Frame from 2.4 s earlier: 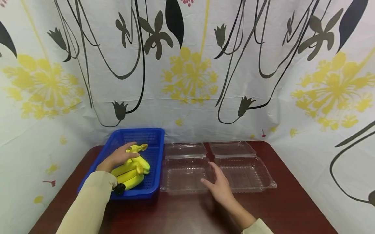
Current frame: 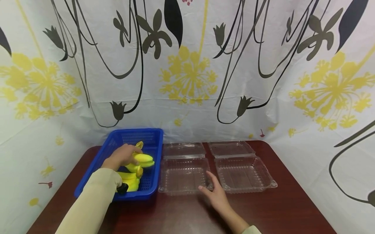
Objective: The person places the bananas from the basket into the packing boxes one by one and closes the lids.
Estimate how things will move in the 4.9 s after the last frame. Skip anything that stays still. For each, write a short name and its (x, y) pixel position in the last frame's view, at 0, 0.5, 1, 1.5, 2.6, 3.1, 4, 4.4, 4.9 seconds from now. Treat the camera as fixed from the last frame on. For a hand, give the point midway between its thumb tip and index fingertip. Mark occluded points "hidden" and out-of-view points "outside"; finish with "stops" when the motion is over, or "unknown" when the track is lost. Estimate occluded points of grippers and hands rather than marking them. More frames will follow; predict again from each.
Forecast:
yellow banana bunch: (139, 160) (140, 159) (144, 158) (149, 153) (179, 150) (188, 159) (192, 173) (191, 177) (191, 179)
left hand: (144, 159) (144, 156) (149, 153) (154, 147) (183, 146) (192, 151) (200, 160) (201, 165) (201, 167)

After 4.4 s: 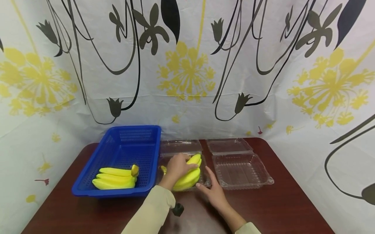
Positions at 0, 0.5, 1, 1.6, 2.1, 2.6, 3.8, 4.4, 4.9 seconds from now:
yellow banana bunch: (188, 174) (188, 175) (187, 176) (182, 181) stops
left hand: (198, 162) (198, 164) (192, 159) (179, 156) (166, 157) (167, 158) (169, 161) stops
right hand: (205, 174) (205, 175) (205, 174) (208, 164) (207, 155) (209, 153) (210, 155) (212, 155) (215, 155)

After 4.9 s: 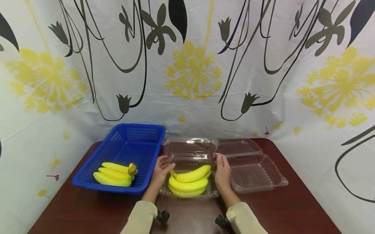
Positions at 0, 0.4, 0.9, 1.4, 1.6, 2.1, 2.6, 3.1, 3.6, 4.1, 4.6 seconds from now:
yellow banana bunch: (190, 181) (190, 181) (190, 181) (190, 181) (190, 181) (190, 181) (191, 175) (190, 168) (190, 165) (190, 165) (188, 161)
clear plastic clamshell box: (190, 172) (190, 174) (189, 176) (190, 177) (190, 178) (190, 176) (191, 169) (190, 164) stops
left hand: (173, 161) (171, 163) (171, 165) (171, 170) (171, 173) (169, 167) (172, 164) (172, 164) (174, 165) (171, 165) (170, 166)
right hand: (220, 155) (221, 154) (221, 157) (221, 161) (221, 161) (218, 159) (218, 155) (217, 156) (216, 156) (217, 164) (217, 166)

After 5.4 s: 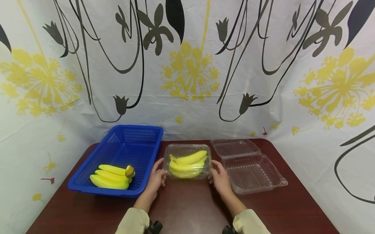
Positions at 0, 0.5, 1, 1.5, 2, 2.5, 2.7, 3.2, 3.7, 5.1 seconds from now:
left hand: (167, 165) (167, 163) (166, 163) (167, 164) (166, 165) (163, 163) (165, 163) (173, 163) (175, 162) (149, 161)
right hand: (214, 165) (213, 163) (213, 163) (213, 162) (212, 163) (210, 160) (211, 160) (211, 164) (211, 162) (245, 156)

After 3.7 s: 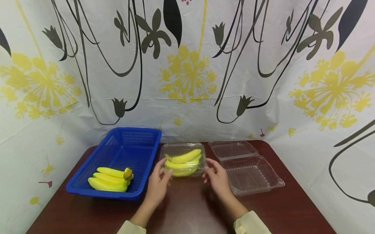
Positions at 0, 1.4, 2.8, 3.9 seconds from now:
left hand: (173, 164) (147, 162) (139, 173) (134, 181)
right hand: (208, 163) (242, 157) (262, 160) (264, 168)

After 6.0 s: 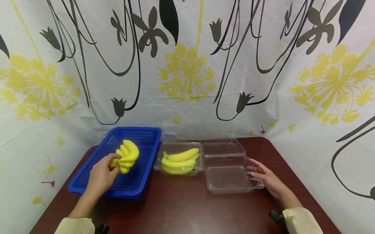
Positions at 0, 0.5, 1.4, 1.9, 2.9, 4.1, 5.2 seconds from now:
yellow banana bunch: (128, 157) (132, 149) (150, 146) (164, 146) (188, 150) (213, 170) (219, 174)
left hand: (123, 162) (124, 158) (142, 158) (154, 159) (177, 162) (203, 173) (208, 174)

